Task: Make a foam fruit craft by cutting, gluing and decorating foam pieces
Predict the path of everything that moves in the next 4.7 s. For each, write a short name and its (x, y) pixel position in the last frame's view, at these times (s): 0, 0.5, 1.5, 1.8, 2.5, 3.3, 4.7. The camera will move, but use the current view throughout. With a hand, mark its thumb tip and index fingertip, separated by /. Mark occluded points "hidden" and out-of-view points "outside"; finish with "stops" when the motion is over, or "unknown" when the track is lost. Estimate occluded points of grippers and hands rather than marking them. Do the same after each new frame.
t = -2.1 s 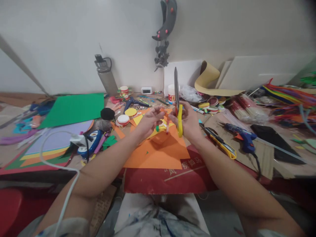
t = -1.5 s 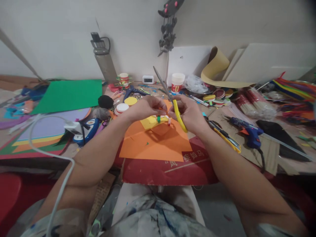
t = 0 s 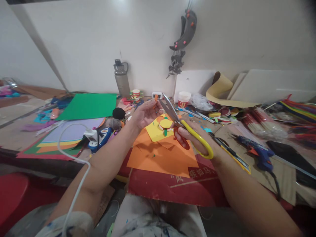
right hand: (175, 128)/(172, 130) (174, 129)/(173, 132) (173, 132)/(171, 133) (172, 134)/(171, 133) (173, 133)/(172, 135) (172, 135)/(173, 134) (175, 131)/(171, 133)

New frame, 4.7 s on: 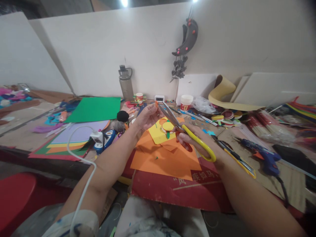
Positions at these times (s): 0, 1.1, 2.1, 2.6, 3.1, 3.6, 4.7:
scissors with yellow and red handles: (181, 128) (181, 127) (181, 127) (180, 127) (183, 126) (208, 113) (186, 123)
small orange foam piece: (157, 104) (157, 104) (160, 108) (160, 108) (160, 108) (177, 121) (180, 128)
left hand: (161, 102)/(157, 108) (160, 104)/(157, 109) (161, 110)/(160, 113) (161, 111)/(161, 113) (160, 110)/(159, 114) (180, 124)/(175, 124) (181, 130)/(178, 132)
right hand: (177, 133)/(174, 135) (176, 134)/(174, 135) (174, 135)/(174, 134) (173, 134)/(173, 134) (175, 131)/(176, 132) (192, 116)/(198, 108) (180, 130)/(182, 118)

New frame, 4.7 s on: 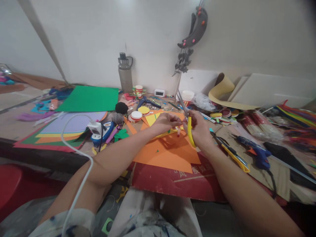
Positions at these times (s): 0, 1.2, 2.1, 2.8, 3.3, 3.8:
scissors with yellow and red handles: (188, 117) (191, 115) (196, 115) (200, 114) (198, 114) hidden
small orange foam piece: (182, 122) (183, 121) (181, 117) (185, 115) (182, 114) (177, 107)
left hand: (182, 124)/(179, 126) (184, 125)/(181, 125) (185, 121)/(180, 123) (182, 117)/(182, 118) (188, 119)/(180, 121) (182, 111)/(175, 114)
right hand: (181, 124)/(183, 113) (182, 120)/(187, 112) (181, 120)/(188, 113) (186, 119)/(191, 113) (185, 118)/(190, 110) unknown

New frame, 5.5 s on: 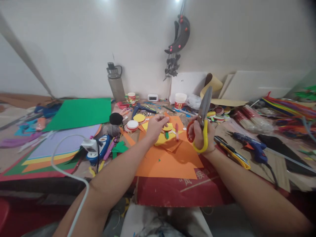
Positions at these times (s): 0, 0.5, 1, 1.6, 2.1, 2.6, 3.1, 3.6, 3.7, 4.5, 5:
scissors with yellow and red handles: (202, 120) (191, 121) (188, 123) (184, 125) (184, 126) stops
small orange foam piece: (166, 116) (167, 115) (164, 108) stops
left hand: (170, 118)/(167, 122) (172, 118)/(168, 121) (170, 112)/(165, 115) (167, 110)/(164, 112) stops
right hand: (193, 121)/(191, 121) (183, 124)/(182, 120) unknown

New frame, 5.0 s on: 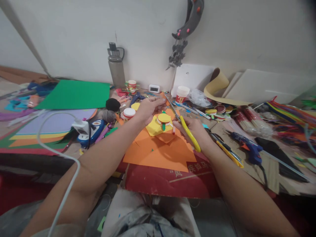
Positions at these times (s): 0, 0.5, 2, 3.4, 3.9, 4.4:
scissors with yellow and red handles: (179, 118) (179, 118) (178, 120) (191, 117) (196, 122) (202, 127)
small orange foam piece: (163, 96) (163, 97) (164, 99) (162, 104) hidden hidden
left hand: (168, 99)/(164, 102) (166, 97)/(163, 100) (166, 100)/(163, 102) (165, 103)/(160, 105) (172, 110)/(167, 111) (169, 108)/(166, 111)
right hand: (171, 121)/(173, 126) (171, 121)/(174, 127) (168, 122)/(177, 130) (192, 122)/(192, 118) (184, 111)/(180, 114) (175, 124)/(177, 127)

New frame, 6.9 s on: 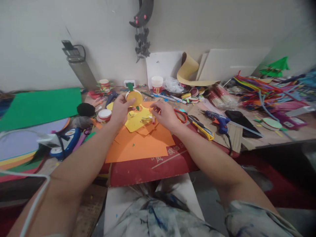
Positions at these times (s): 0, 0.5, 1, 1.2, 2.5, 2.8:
right hand: (152, 110)/(149, 108) (155, 100)/(151, 97) (157, 128)/(154, 125) (155, 129)/(154, 129) (157, 124)/(157, 127) (159, 120)/(159, 119)

